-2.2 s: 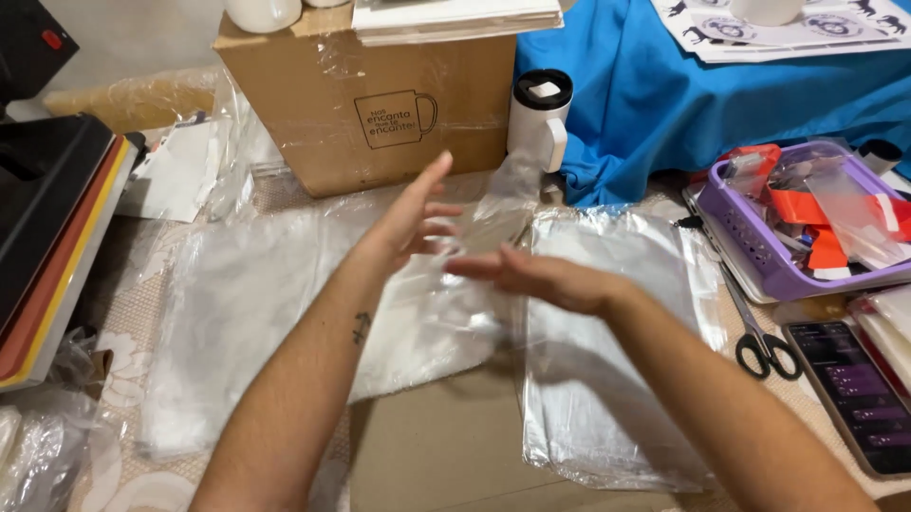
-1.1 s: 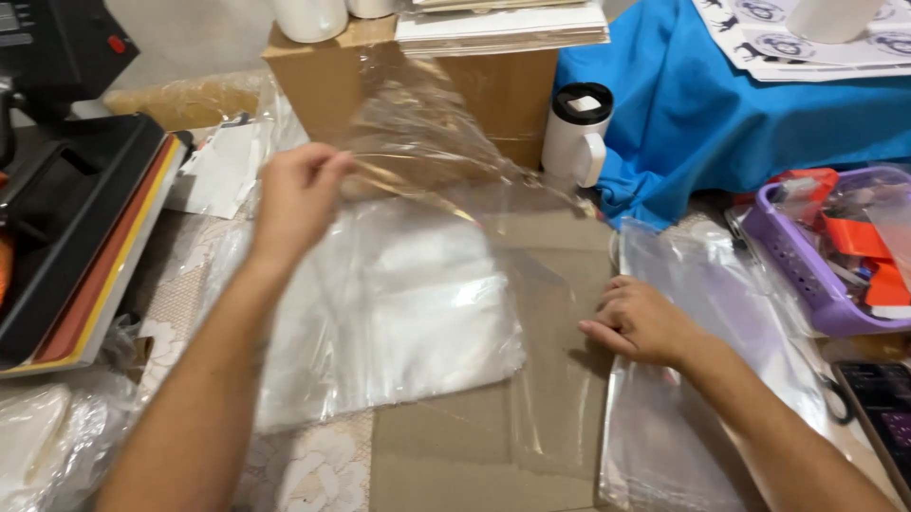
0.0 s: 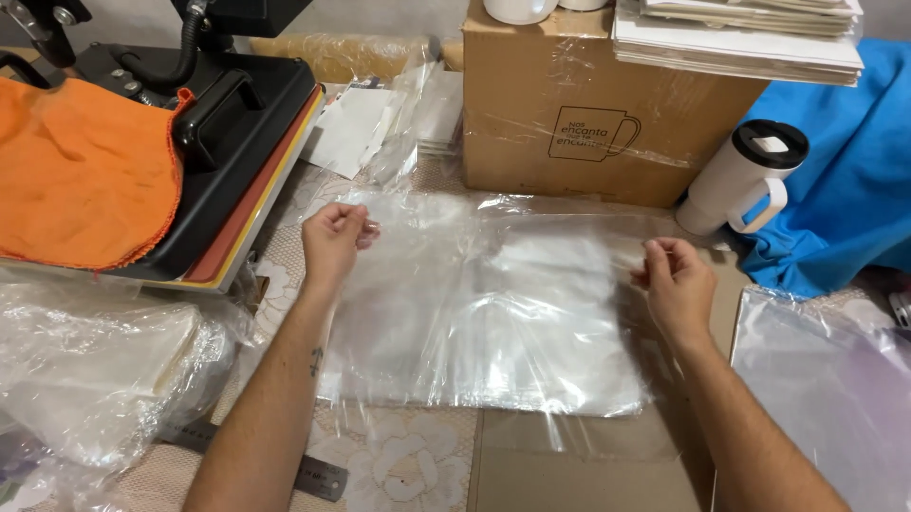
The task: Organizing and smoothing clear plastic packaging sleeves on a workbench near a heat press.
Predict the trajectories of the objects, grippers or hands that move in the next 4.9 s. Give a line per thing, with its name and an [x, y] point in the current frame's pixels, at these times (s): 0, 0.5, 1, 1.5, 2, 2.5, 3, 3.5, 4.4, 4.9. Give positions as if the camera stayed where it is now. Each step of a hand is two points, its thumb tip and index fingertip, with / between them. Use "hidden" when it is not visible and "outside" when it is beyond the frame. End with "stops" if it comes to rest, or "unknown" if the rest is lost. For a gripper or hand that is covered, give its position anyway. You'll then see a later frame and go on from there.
clear plastic sleeve: [498, 320] [493, 319] [501, 299] [475, 292] [475, 308] [481, 304] [464, 306] stops
left hand: [361, 208]/[364, 214] [320, 179]/[333, 188] [287, 161]/[300, 171] [336, 171]/[338, 178] [348, 198]/[347, 204] [368, 179]/[377, 167] [469, 244]/[474, 211] [433, 217]/[425, 197] [343, 212]/[313, 196] [490, 306]/[490, 266]
right hand: [651, 245]/[646, 245] [688, 215]/[678, 234] [730, 196]/[707, 207] [615, 185]/[612, 190] [599, 212]/[608, 217] [610, 187]/[614, 181] [471, 229]/[464, 205] [462, 233]/[490, 208] [519, 221]/[560, 207] [488, 297]/[484, 263]

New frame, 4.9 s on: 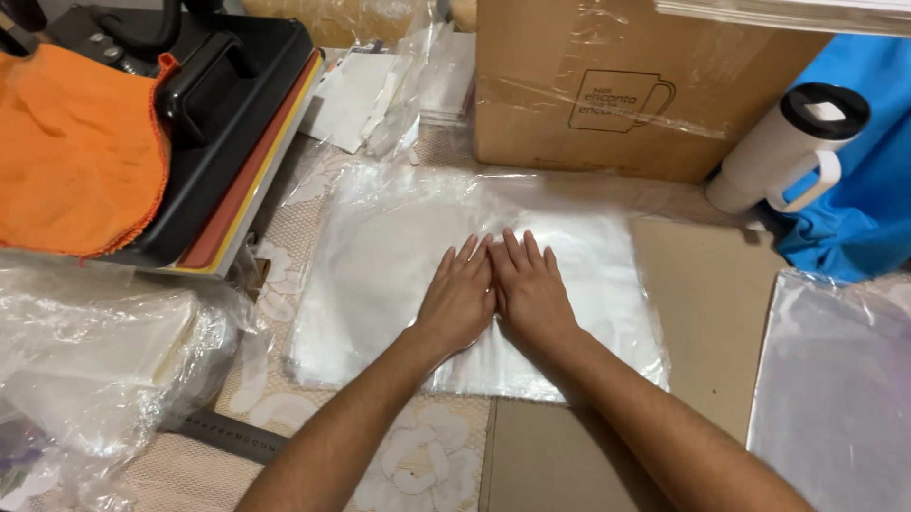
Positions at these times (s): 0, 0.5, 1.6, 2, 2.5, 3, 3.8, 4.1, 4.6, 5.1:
stack of folded clear plastic sleeves: [837, 391] [837, 391] [837, 391] [837, 391] [837, 391] [827, 452] [903, 460] [895, 441] [867, 432] [815, 448]
clear plastic sleeve: hidden hidden [847, 457] [849, 450] [722, 391] [627, 370] [574, 273] [474, 280] [461, 291] [465, 295]
left hand: [498, 290]/[498, 248] [408, 282]/[375, 244] outside/[773, 422] outside/[783, 429] [675, 273]/[697, 304] [583, 294]/[585, 308] [465, 157]/[470, 139] [365, 199]/[371, 195] [343, 226]/[337, 245] [549, 307]/[537, 258]
right hand: [497, 281]/[492, 244] [535, 287]/[573, 252] [790, 364]/[856, 330] [834, 388]/[887, 385] [712, 302]/[708, 248] [721, 358]/[717, 378] [814, 364]/[818, 394] [804, 359]/[798, 388] [762, 351]/[773, 380] [750, 311]/[787, 279]

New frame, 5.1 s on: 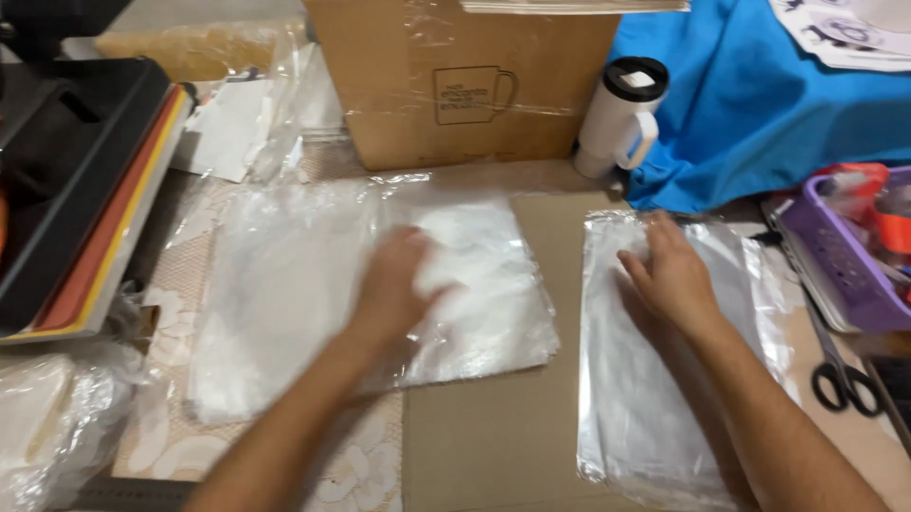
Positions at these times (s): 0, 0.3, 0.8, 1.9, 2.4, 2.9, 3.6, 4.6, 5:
stack of folded clear plastic sleeves: [683, 353] [683, 353] [683, 353] [683, 353] [683, 353] [687, 352] [682, 341] [722, 334] [714, 329]
clear plastic sleeve: [683, 353] [683, 353] [689, 355] [674, 351] [552, 320] [496, 317] [507, 297] [434, 251] [374, 286]
left hand: [449, 288]/[429, 244] [647, 441]/[664, 348] [649, 436]/[652, 341] [639, 296]/[607, 270] [506, 219]/[519, 236] [458, 250]/[452, 255] [453, 225]/[486, 176] [294, 187]/[294, 121] [259, 252]/[261, 210]
right hand: [621, 255]/[645, 222] [670, 306]/[712, 244] [701, 300]/[726, 267] [663, 325]/[670, 260] [626, 328]/[612, 315] [582, 312]/[583, 324] [572, 338]/[576, 340] [711, 293]/[695, 329] [675, 300]/[680, 330]

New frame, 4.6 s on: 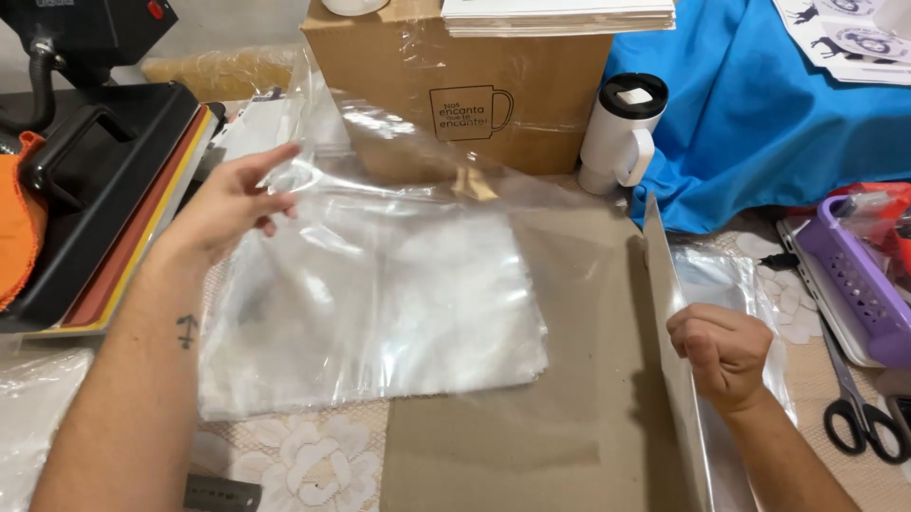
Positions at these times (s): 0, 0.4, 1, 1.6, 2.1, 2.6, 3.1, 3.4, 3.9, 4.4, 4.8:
stack of folded clear plastic sleeves: [719, 370] [712, 364] [706, 371] [682, 393] [682, 393] [682, 393] [683, 385] [693, 390] [783, 381] [768, 364] [747, 368]
clear plastic sleeve: [427, 270] [375, 300] [378, 308] [377, 308] [377, 308] [377, 308] [377, 308] [377, 308] hidden hidden hidden
clear plastic sleeve: hidden hidden hidden [677, 390] [688, 388] [606, 377] [498, 358] [504, 359] [537, 338] [373, 304] [373, 306]
left hand: [294, 206]/[298, 144] [267, 264]/[272, 225] [258, 283]/[262, 243] [640, 499]/[654, 386] [640, 491]/[644, 381] [570, 351]/[564, 320] [463, 295]/[435, 261] [472, 354]/[479, 295] [408, 280]/[417, 201] [260, 275]/[254, 224] [256, 300]/[249, 247]
right hand: [699, 328]/[689, 364] [665, 332]/[674, 363] [641, 339]/[656, 364] [662, 357]/[702, 289] [704, 358]/[707, 310] [630, 328]/[631, 258] [566, 369]/[576, 374] [570, 359]/[573, 357] [891, 312]/[789, 325] [893, 291]/[799, 335] [843, 290]/[765, 338]

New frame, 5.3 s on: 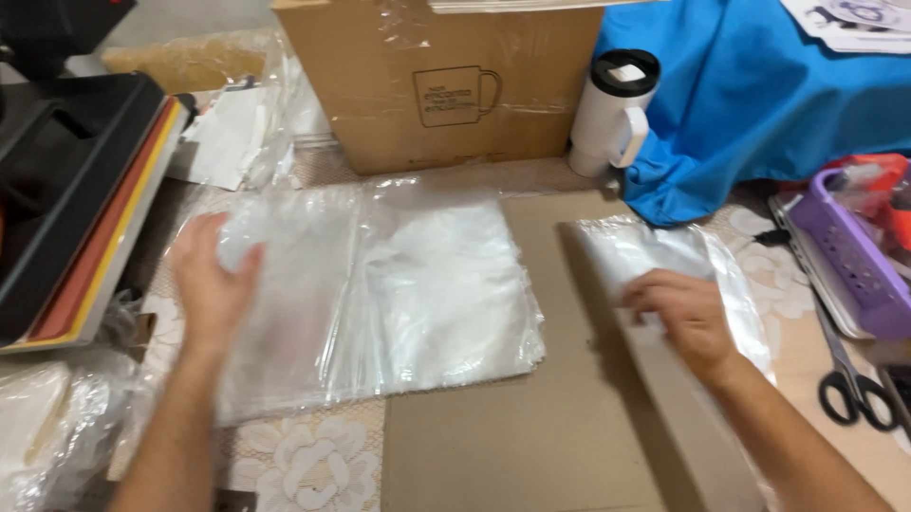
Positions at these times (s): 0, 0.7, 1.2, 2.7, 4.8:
stack of folded clear plastic sleeves: [690, 348] [668, 373] [668, 373] [664, 367] hidden
clear plastic sleeve: hidden [668, 375] [671, 364] [493, 348] [367, 303]
left hand: [256, 246]/[228, 217] [647, 477]/[649, 368] [648, 474]/[648, 365] [434, 301]/[427, 238] [244, 297]/[238, 247]
right hand: [670, 317]/[635, 324] [649, 331]/[690, 281] [682, 335]/[692, 294] [562, 334]/[560, 335] unknown

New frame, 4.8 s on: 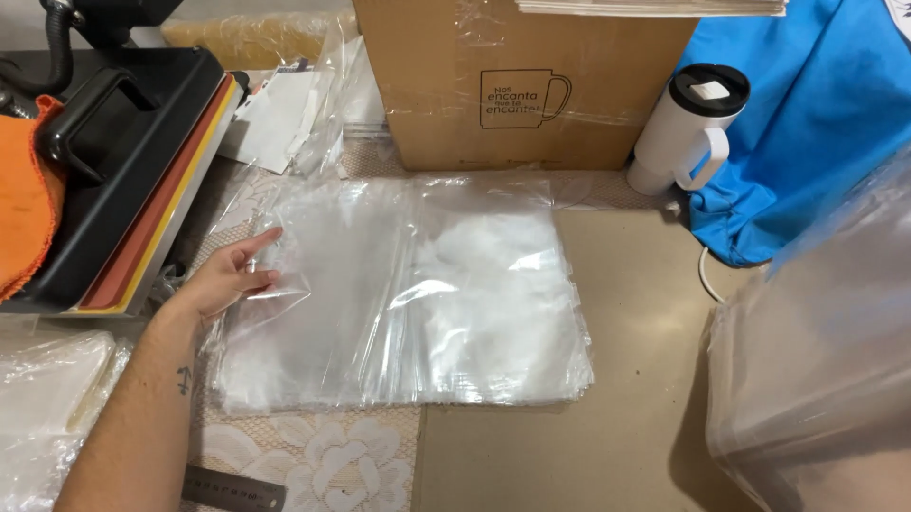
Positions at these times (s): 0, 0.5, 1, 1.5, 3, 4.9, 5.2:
stack of folded clear plastic sleeves: hidden hidden [849, 375] [669, 389] [660, 409] hidden hidden
clear plastic sleeve: hidden hidden hidden hidden [611, 396] [405, 287] [401, 297]
left hand: [277, 276]/[275, 226] [342, 274]/[329, 229] [467, 366]/[456, 285] [468, 353]/[466, 274] [565, 368]/[558, 330] [271, 257]/[270, 200] [271, 272]/[263, 216]

